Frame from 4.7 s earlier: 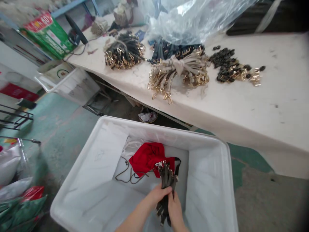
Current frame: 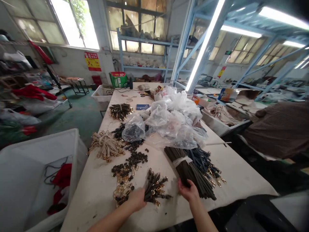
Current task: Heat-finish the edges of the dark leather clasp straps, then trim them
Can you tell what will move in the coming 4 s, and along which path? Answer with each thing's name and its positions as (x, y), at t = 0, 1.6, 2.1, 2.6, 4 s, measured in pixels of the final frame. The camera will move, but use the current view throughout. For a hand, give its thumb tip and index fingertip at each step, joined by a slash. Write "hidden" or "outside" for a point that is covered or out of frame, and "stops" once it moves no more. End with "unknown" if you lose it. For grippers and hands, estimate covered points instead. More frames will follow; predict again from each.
bunch of dark straps with gold clasps: (152, 188) hidden (152, 193) (153, 198) (152, 194)
pile of small black tabs and gold clasps: (127, 174) (137, 159) stops
left hand: (145, 204)/(146, 193) (136, 163)/(128, 156) (143, 205)/(142, 191) (128, 207)/(120, 194) (149, 191)/(147, 191)
right hand: (186, 181)/(184, 179) (148, 180)/(137, 175) (157, 190)/(152, 187) (169, 189)/(175, 179) (153, 192)/(151, 193)

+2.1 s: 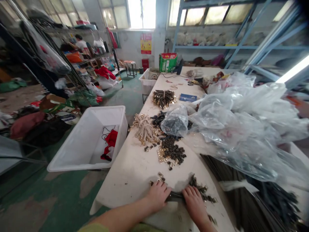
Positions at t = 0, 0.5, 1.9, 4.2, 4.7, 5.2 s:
bunch of dark straps with gold clasps: (178, 196) (177, 201) (179, 198) (177, 186) stops
left hand: (170, 208)/(171, 192) (154, 198)/(149, 181) (180, 198)/(176, 194) unknown
right hand: (188, 200)/(182, 194) (205, 211)/(216, 203) (183, 202)/(180, 200) unknown

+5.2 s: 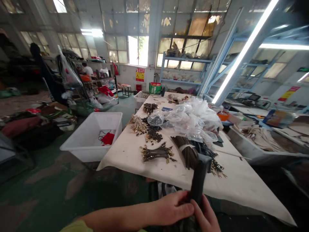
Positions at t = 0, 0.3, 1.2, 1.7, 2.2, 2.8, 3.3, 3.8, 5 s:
black curved nozzle on hose: (198, 184) (142, 164) (139, 156) (201, 215) outside outside outside outside outside
black electric trimmer on hose: hidden hidden hidden outside outside outside outside outside (182, 206)
left hand: (193, 210)/(197, 200) (137, 177)/(139, 169) (142, 165)/(142, 165) (197, 224)/(198, 217) outside unknown
right hand: (184, 197)/(183, 188) (137, 177)/(139, 169) (142, 202)/(148, 186) (185, 230)/(191, 217) outside outside outside outside outside

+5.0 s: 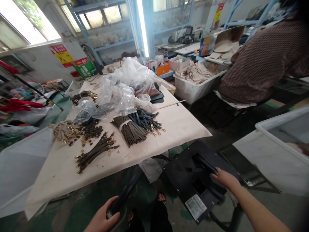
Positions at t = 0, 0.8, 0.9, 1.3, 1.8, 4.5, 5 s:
black electric trimmer on hose: (125, 195) (125, 201) (125, 205) (91, 212) (34, 226) hidden hidden
left hand: (121, 210)/(121, 198) outside/(110, 212) outside/(106, 218) outside/(62, 230) outside unknown
right hand: (215, 175)/(216, 171) (156, 193)/(158, 183) (131, 212)/(131, 200) outside outside (101, 158)/(102, 158) (105, 163)/(105, 158)

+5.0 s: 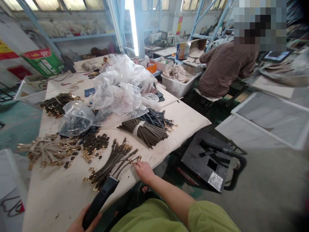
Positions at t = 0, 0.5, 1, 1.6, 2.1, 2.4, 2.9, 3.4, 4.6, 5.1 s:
black electric trimmer on hose: hidden (97, 200) (93, 218) outside (90, 225) (95, 216) (90, 231) (91, 219) (94, 212) (95, 206)
single dark strap with gold clasps: (125, 166) (123, 168) (123, 168) (126, 176) (129, 174) (131, 172) (126, 176) stops
right hand: (137, 171)/(134, 166) (140, 174)/(137, 170) (131, 180)/(126, 177) (123, 182)/(125, 182) (122, 180)/(122, 181) (120, 185)/(117, 182) (108, 197)/(113, 191) (115, 188)/(115, 188) stops

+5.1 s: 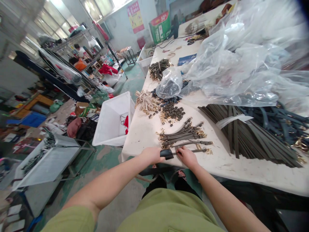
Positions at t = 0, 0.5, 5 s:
black electric trimmer on hose: (166, 154) (158, 155) (166, 170)
single dark strap with gold clasps: (190, 151) (191, 152) (197, 165)
left hand: (166, 160)/(162, 155) (158, 161)/(153, 156) (166, 182)/(160, 173)
right hand: (179, 153)/(178, 153) (180, 155)/(180, 154) (220, 181)/(213, 172)

